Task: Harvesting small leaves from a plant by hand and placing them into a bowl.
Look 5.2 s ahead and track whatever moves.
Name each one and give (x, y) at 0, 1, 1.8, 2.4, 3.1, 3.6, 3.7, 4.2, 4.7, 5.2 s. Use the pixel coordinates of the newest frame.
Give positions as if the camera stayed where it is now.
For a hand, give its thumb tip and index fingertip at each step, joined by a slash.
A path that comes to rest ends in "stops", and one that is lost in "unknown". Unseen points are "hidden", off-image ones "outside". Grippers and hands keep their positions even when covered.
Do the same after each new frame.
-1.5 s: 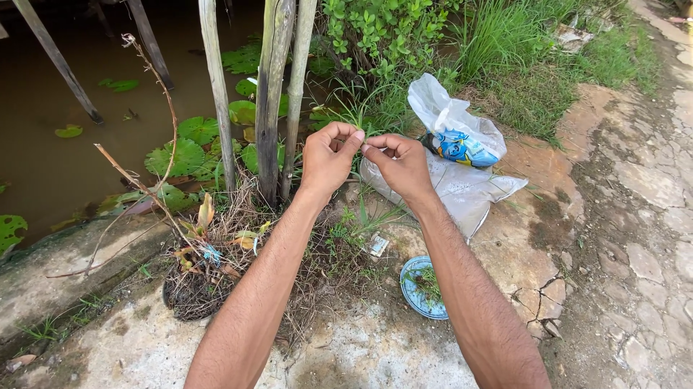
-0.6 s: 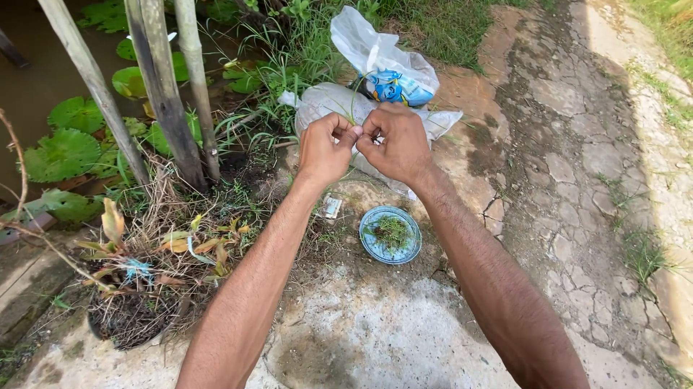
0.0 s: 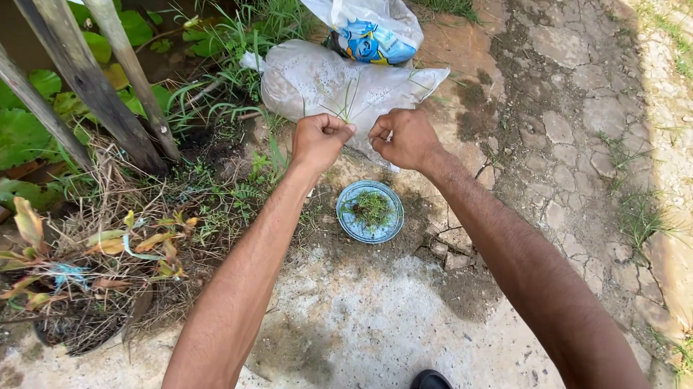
thin grass sprig: (342, 112) (372, 195) hidden hidden hidden hidden hidden hidden hidden hidden
small round-leaved sprig: hidden hidden hidden hidden hidden (280, 182) (280, 182) (281, 181) (286, 172) (280, 150)
left hand: (352, 128)/(348, 131) (367, 197)/(360, 195) (319, 166)/(307, 161) (274, 180)/(270, 182) (275, 194)/(273, 180) (275, 199)/(270, 179) (274, 200)/(270, 179) (275, 198)/(268, 177) (271, 197)/(268, 168) (274, 165)/(270, 148)
right hand: (378, 144)/(376, 138) (388, 198)/(388, 199) (336, 186)/(344, 177) (311, 193)/(299, 189) (288, 188)/(283, 183) (285, 190)/(282, 184) (284, 189)/(283, 185) (284, 190)/(284, 188) (287, 181)/(290, 182) (282, 160)/(281, 160)

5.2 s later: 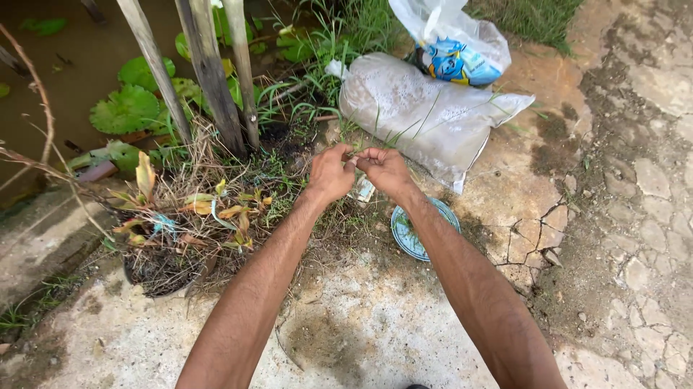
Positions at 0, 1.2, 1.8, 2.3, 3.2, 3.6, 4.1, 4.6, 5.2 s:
small round-leaved sprig: (355, 153) (380, 20) (385, 24) (388, 30) (346, 13) (352, 18) (353, 26) (369, 28) (379, 35)
left hand: (349, 165)/(349, 150) (360, 47)/(363, 28) (374, 58)/(375, 44) (382, 60)/(381, 48) (357, 30)/(358, 24) (360, 34)/(357, 24) (364, 44)/(361, 28) (380, 53)/(368, 50) (387, 58)/(385, 44)
right hand: (357, 162)/(355, 162) (378, 47)/(379, 53) (393, 50)/(397, 43) (392, 54)/(397, 48) (407, 44)/(403, 37) (395, 55)/(392, 41) (396, 51)/(392, 40) (390, 55)/(390, 17) (394, 57)/(398, 51)

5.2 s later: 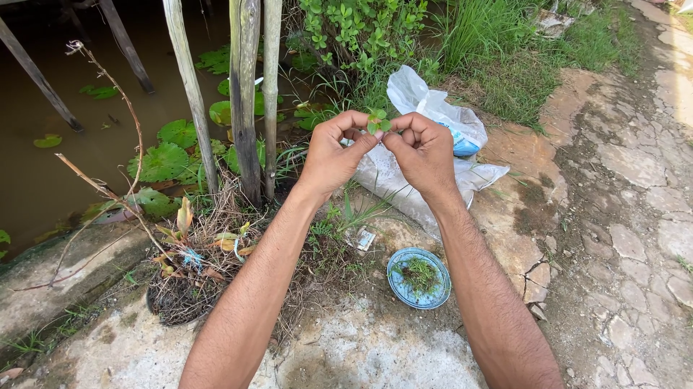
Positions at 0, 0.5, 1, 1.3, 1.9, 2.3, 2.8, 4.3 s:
small round-leaved sprig: (377, 121) (375, 119) (375, 116) (373, 121) (350, 124) (336, 131) (325, 137) (354, 128)
left hand: (381, 137)/(380, 128) (378, 134)/(376, 130) (372, 133)/(372, 124) (365, 133)/(365, 129) (340, 138)/(336, 131) (328, 139)/(326, 132) (319, 144)/(317, 133) (349, 132)/(353, 134)
right hand: (386, 135)/(389, 132) (411, 122)/(411, 117) (404, 121)/(403, 118) (399, 120)/(400, 110) (369, 133)/(364, 118) (343, 144)/(341, 127) (334, 144)/(333, 134) (397, 130)/(396, 135)

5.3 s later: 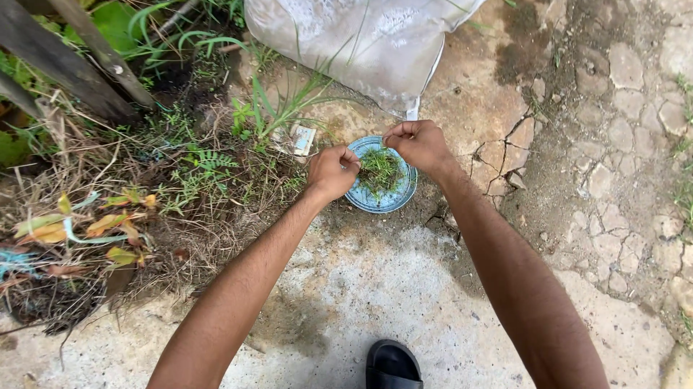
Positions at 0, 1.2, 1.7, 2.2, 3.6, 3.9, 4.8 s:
branching narrow-leaved weed: hidden hidden hidden (231, 149) (244, 126) (246, 127) (237, 126)
left hand: (356, 165)/(355, 164) (303, 211)/(310, 198) (227, 239)/(226, 215) (238, 211)/(231, 195) (250, 168)/(252, 154) (251, 161)/(254, 154) (265, 179)/(255, 163)
right hand: (388, 142)/(388, 142) (356, 153)/(353, 151) (286, 184)/(281, 176) (275, 193)/(268, 181) (262, 143)/(259, 140) (255, 143)/(255, 142) (270, 156)/(264, 156)

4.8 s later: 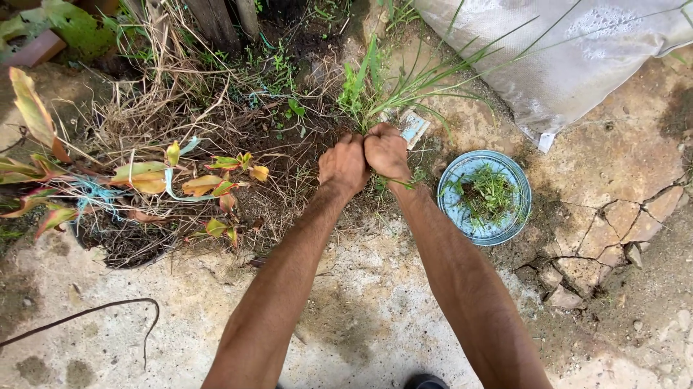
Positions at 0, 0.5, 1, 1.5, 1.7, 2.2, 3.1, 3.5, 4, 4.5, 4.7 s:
branching narrow-leaved weed: (357, 103) (349, 85) (334, 34) hidden hidden hidden hidden hidden hidden hidden hidden
left hand: (362, 168)/(357, 147) (357, 155)/(355, 144) (353, 105)/(363, 94) outside unknown
right hand: (374, 143)/(366, 141) (369, 140)/(365, 140) (369, 115)/(365, 112) outside unknown

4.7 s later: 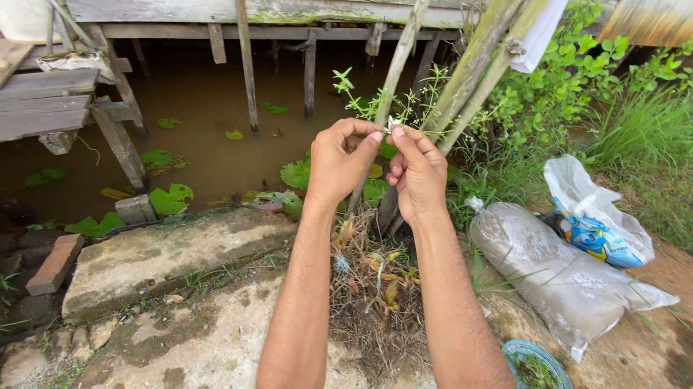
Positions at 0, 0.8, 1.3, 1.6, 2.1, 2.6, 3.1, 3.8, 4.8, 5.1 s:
branching narrow-leaved weed: (403, 106) (302, 99) (299, 105) (325, 109) (314, 112) (314, 117) (314, 120) (263, 113) (320, 121) (320, 120)
left hand: (378, 136)/(377, 131) (272, 123)/(274, 123) (266, 127)/(268, 129) (292, 139)/(291, 133) (281, 135)/(283, 134) (203, 128)/(206, 128) (200, 123)/(204, 123) (253, 134)/(255, 132) (302, 152)/(300, 149) (298, 144)/(297, 143)
right hand: (400, 133)/(396, 129) (301, 124)/(296, 125) (296, 132)/(291, 131) (312, 133)/(309, 134) (302, 138)/(299, 137) (294, 148)/(293, 150) (286, 151)/(283, 150) (292, 149)/(287, 141) (316, 140)/(314, 138) (313, 141)/(312, 134)

